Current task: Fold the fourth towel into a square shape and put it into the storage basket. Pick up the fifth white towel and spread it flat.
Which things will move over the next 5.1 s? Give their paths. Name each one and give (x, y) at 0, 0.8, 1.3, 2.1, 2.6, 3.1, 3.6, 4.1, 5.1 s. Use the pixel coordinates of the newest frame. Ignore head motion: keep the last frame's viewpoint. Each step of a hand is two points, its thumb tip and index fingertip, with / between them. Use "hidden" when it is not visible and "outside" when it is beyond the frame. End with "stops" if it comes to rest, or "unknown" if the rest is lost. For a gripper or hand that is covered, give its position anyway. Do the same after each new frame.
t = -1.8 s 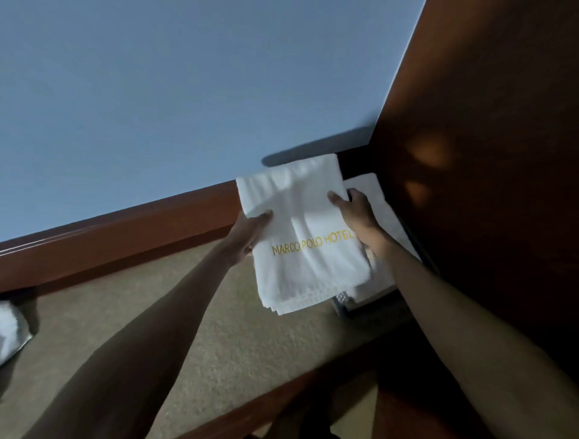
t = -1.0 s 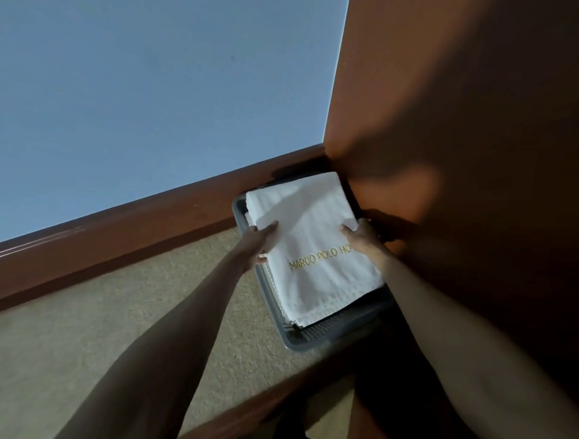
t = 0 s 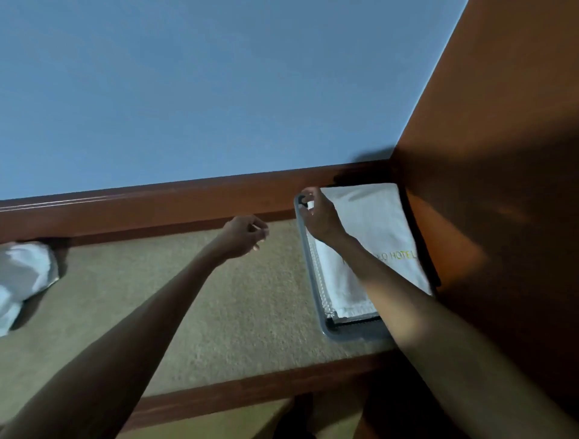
loose white hotel towel: hidden outside outside outside outside outside outside outside (74, 303)
left hand: (265, 231)/(266, 231) outside outside outside outside outside outside outside outside
right hand: (302, 207)/(304, 197) outside outside outside outside outside outside outside (122, 233)/(121, 260)

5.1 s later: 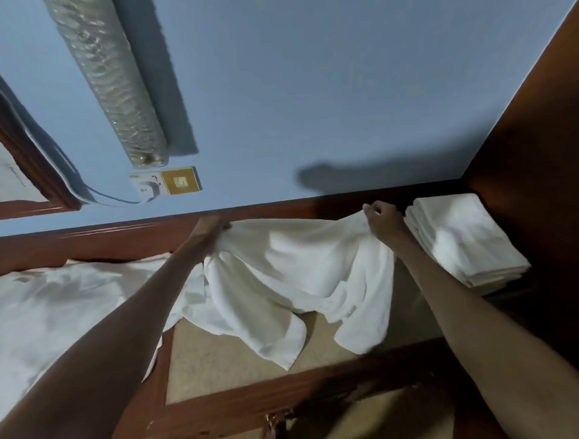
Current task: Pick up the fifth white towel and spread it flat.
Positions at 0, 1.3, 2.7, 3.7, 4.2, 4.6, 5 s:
loose white hotel towel: (294, 272) (302, 295) (310, 234) (306, 226) (305, 225) (308, 216) (290, 224)
left hand: (227, 227)/(230, 230) (315, 291)/(314, 291) (330, 96)/(318, 118) (304, 112)/(307, 121) (314, 103)/(311, 126) (299, 115)/(294, 138) (297, 96)/(292, 110)
right hand: (367, 207)/(374, 221) (341, 294)/(341, 290) (334, 122)/(322, 118) (327, 99)/(324, 112) (319, 83)/(324, 100) (332, 69)/(339, 82) (307, 110)/(320, 117)

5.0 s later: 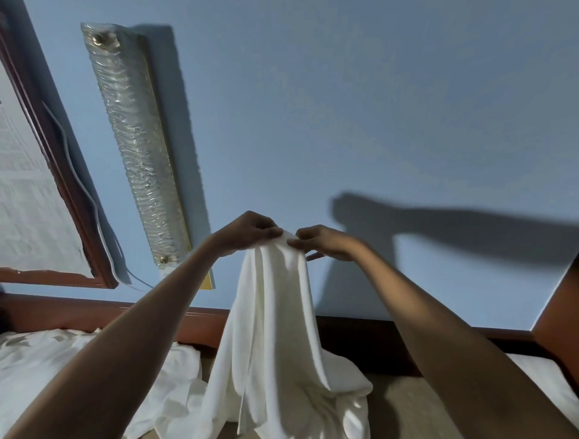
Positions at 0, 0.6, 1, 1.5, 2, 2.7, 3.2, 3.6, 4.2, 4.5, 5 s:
loose white hotel towel: (279, 348) (304, 340) (282, 345) (291, 338) (297, 324) (277, 324) (290, 309) (264, 337) (296, 314) (293, 323) (285, 335)
left hand: (280, 230)/(276, 241) (265, 246)/(256, 260) (278, 223)/(275, 237) (272, 231)/(274, 237) (277, 234)/(261, 249) (267, 231)/(264, 237) (234, 218)/(227, 226) (255, 208)/(252, 211) (240, 190)/(244, 186) (266, 201)/(282, 189) (287, 188)/(289, 189)
right hand: (288, 243)/(299, 251) (313, 200)/(330, 208) (295, 252)/(296, 239) (288, 206)/(304, 216) (335, 191)/(342, 202) (287, 193)/(296, 202) (326, 183)/(332, 198) (258, 224)/(255, 230) (290, 178)/(293, 195) (299, 185)/(305, 198) (280, 209)/(290, 211)

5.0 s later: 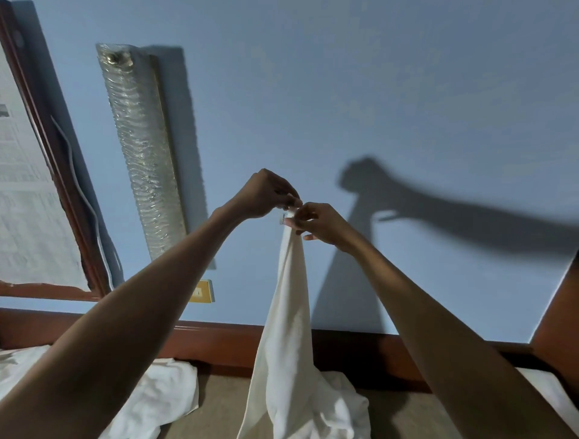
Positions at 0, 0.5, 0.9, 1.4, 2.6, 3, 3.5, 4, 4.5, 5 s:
loose white hotel towel: (291, 348) (290, 341) (287, 332) (296, 318) (293, 333) (289, 331) (295, 342) (290, 362) (286, 371) (285, 364)
left hand: (293, 202)/(295, 203) (277, 186)/(267, 197) (254, 176)/(246, 188) (250, 209)/(245, 207) (269, 233)/(262, 247) (250, 250)/(240, 261) (262, 253)/(255, 260) (281, 272)/(274, 277) (275, 257)/(272, 267) (271, 249)/(258, 266)
right hand: (286, 221)/(296, 224) (285, 204)/(280, 218) (279, 194)/(272, 212) (287, 198)/(287, 211) (278, 226)/(297, 241) (292, 240)/(294, 242) (300, 250)/(311, 260) (290, 261)/(307, 270) (292, 282)/(290, 282) (280, 278)/(292, 285)

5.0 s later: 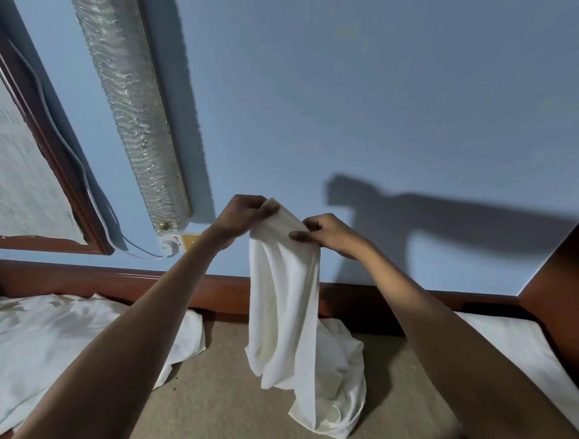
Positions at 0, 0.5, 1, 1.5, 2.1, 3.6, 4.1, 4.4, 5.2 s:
loose white hotel towel: (294, 317) (293, 310) (298, 329) (286, 330) (295, 332) (304, 318) (293, 322) (296, 329) (300, 325)
left hand: (278, 204)/(265, 221) (216, 205)/(219, 215) (293, 256)/(289, 262) (258, 233)/(254, 241) (283, 289)/(289, 277) (304, 260)/(298, 266) (271, 250)/(267, 261) (276, 291)/(272, 265) (290, 233)/(284, 246)
right hand: (288, 234)/(300, 241) (307, 243)/(307, 250) (301, 253)/(304, 258) (289, 308)/(293, 305) (286, 253)/(302, 268) (310, 270)/(316, 271) (313, 308)/(325, 318) (310, 270)/(329, 281) (325, 301)/(325, 304)

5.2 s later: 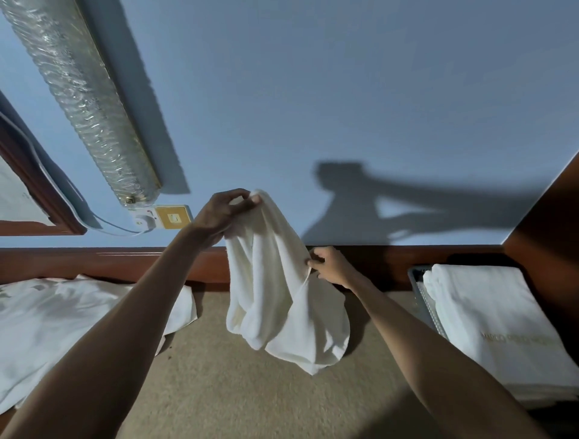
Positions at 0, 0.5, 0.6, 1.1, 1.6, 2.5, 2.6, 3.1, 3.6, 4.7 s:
loose white hotel towel: (280, 290) (281, 287) (288, 283) (285, 276) (288, 284) (287, 302) (286, 301) (285, 299) (268, 292) (220, 237)
left hand: (260, 196)/(257, 211) (278, 253)/(281, 228) (286, 244)/(284, 243) (285, 192)/(281, 203) (293, 247)/(292, 217) (276, 241)/(286, 241) (278, 246)/(287, 240) (277, 240)/(273, 242) (248, 213)/(252, 213) (54, 134)/(42, 104)
right hand: (307, 264)/(308, 267) (285, 216)/(298, 230) (288, 214)/(299, 225) (329, 261)/(331, 258) (318, 231)/(334, 241) (314, 232)/(305, 232) (309, 236)/(300, 235) (291, 235)/(294, 251) (263, 216)/(272, 225) (296, 175)/(317, 172)

